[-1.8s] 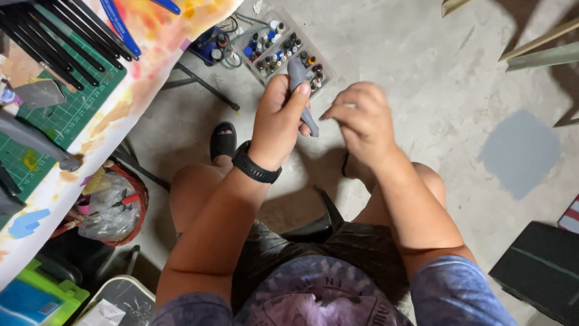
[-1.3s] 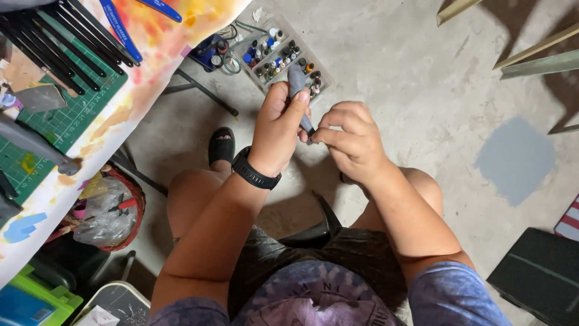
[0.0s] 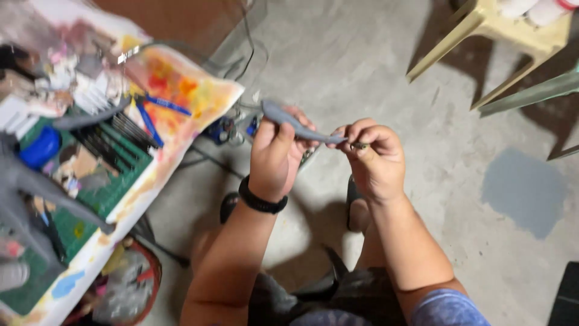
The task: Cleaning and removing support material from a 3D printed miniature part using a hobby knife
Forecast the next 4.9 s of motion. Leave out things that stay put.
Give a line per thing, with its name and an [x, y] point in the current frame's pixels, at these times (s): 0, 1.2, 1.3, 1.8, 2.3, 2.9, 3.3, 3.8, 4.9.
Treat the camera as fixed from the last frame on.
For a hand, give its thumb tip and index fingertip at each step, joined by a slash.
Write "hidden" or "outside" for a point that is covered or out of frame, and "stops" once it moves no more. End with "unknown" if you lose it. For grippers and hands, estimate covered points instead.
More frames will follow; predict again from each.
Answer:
gray 3D printed figure arm: [300, 128] [345, 145] [343, 145] [344, 144] [347, 145] [346, 147] [348, 147] [347, 146] [343, 148]
small folded sandpaper piece: [358, 145] [375, 124] [372, 127] [358, 133] [360, 133] [353, 136] [353, 136] [352, 135] [359, 124]
left hand: [288, 120]/[297, 112] [353, 159]/[345, 137] [351, 159]/[342, 129] [343, 154]/[347, 127] [346, 156]/[348, 129] [342, 156]/[344, 130] [346, 157]/[346, 132] [343, 157]/[344, 133] [342, 160]/[343, 135]
right hand: [358, 147]/[364, 143] [375, 127]/[379, 122] [374, 127]/[377, 123] [360, 133]/[363, 131] [368, 129]/[367, 132] [360, 133]/[354, 136] [368, 129]/[359, 133] [368, 130]/[353, 136] [377, 120]/[363, 122]

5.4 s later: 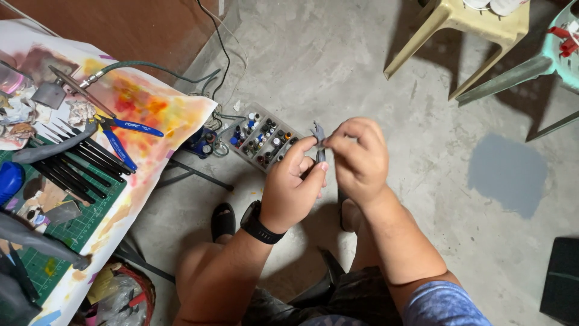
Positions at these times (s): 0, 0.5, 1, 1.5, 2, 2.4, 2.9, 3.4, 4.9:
small folded sandpaper piece: [322, 144] [325, 139] [342, 133] [323, 141] [321, 140] [331, 132] [321, 144] [322, 140] [315, 145]
left hand: [319, 166]/[318, 142] [320, 164]/[318, 140] [316, 163]/[324, 137] [315, 164]/[320, 136] [313, 164]/[317, 135] [313, 163]/[320, 134] [312, 165]/[314, 135] [314, 163]/[315, 134] [310, 157]/[319, 155]
right hand: [339, 135]/[322, 143] [343, 131]/[325, 139] [348, 129]/[347, 132] [331, 133]/[328, 139] [329, 134]/[327, 139] [337, 127]/[337, 130] [329, 135]/[325, 142] [328, 137]/[329, 140] [327, 137]/[320, 142]

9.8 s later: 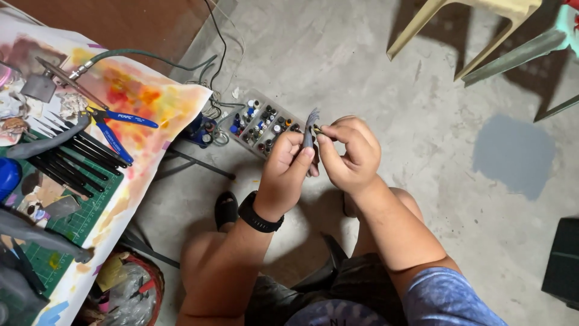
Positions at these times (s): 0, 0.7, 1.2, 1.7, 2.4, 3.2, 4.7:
small folded sandpaper piece: [318, 129] [323, 125] [322, 128] [322, 128] [322, 131] [336, 130] [316, 134]
left hand: [309, 148]/[314, 145] [317, 154]/[321, 152] [316, 156]/[320, 155] [317, 154]/[321, 152] [317, 153]/[323, 154] [298, 143]/[316, 143] [302, 145]/[318, 146]
right hand: [323, 133]/[326, 128] [327, 127]/[329, 124] [325, 131]/[328, 128] [326, 129]/[327, 127] [325, 132]/[327, 129] [338, 129]/[341, 127] [327, 135]/[322, 132]

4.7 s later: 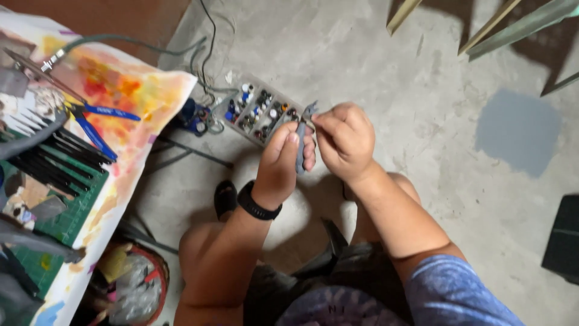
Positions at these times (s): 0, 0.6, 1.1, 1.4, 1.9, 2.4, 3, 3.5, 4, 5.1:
gray 3D printed figure arm: [300, 139] [298, 139] [295, 139] [287, 138] [299, 132] [289, 136] [300, 142] [297, 140] [297, 143] [290, 145]
small folded sandpaper piece: [308, 120] [307, 118] [309, 120] [320, 112] [306, 120] [315, 112] [304, 121] [306, 117] [304, 116] [311, 119]
left hand: [294, 133]/[311, 133] [290, 133]/[309, 132] [288, 131]/[308, 131] [281, 128]/[302, 127] [297, 135]/[302, 129] [282, 128]/[298, 124] [293, 132]/[307, 130] [290, 130]/[305, 129] [290, 132]/[306, 131] [287, 133]/[305, 137]
right hand: [319, 120]/[314, 118] [320, 117]/[312, 119] [323, 119]/[316, 122] [329, 111]/[326, 112] [316, 118]/[311, 120] [327, 113]/[322, 113] [319, 116]/[310, 121] [318, 114]/[308, 117] [321, 111]/[309, 117] [322, 112]/[316, 118]

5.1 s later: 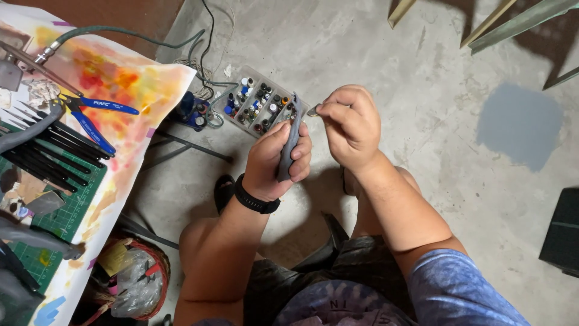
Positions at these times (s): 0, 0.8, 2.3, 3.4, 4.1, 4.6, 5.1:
gray 3D printed figure arm: [291, 139] [294, 139] [313, 135] [310, 132] stops
small folded sandpaper piece: [313, 111] [328, 107] [313, 140] [313, 135] [317, 130] [304, 134] [308, 129]
left hand: [288, 126]/[306, 130] [290, 124]/[307, 127] [308, 136]/[312, 147] [306, 131]/[310, 147] [302, 131]/[310, 138] stops
right hand: [324, 104]/[318, 111] [330, 113]/[331, 97] [316, 128]/[316, 137] [318, 124]/[319, 132] [320, 123]/[322, 127] [313, 123]/[311, 131] [314, 118]/[312, 125]

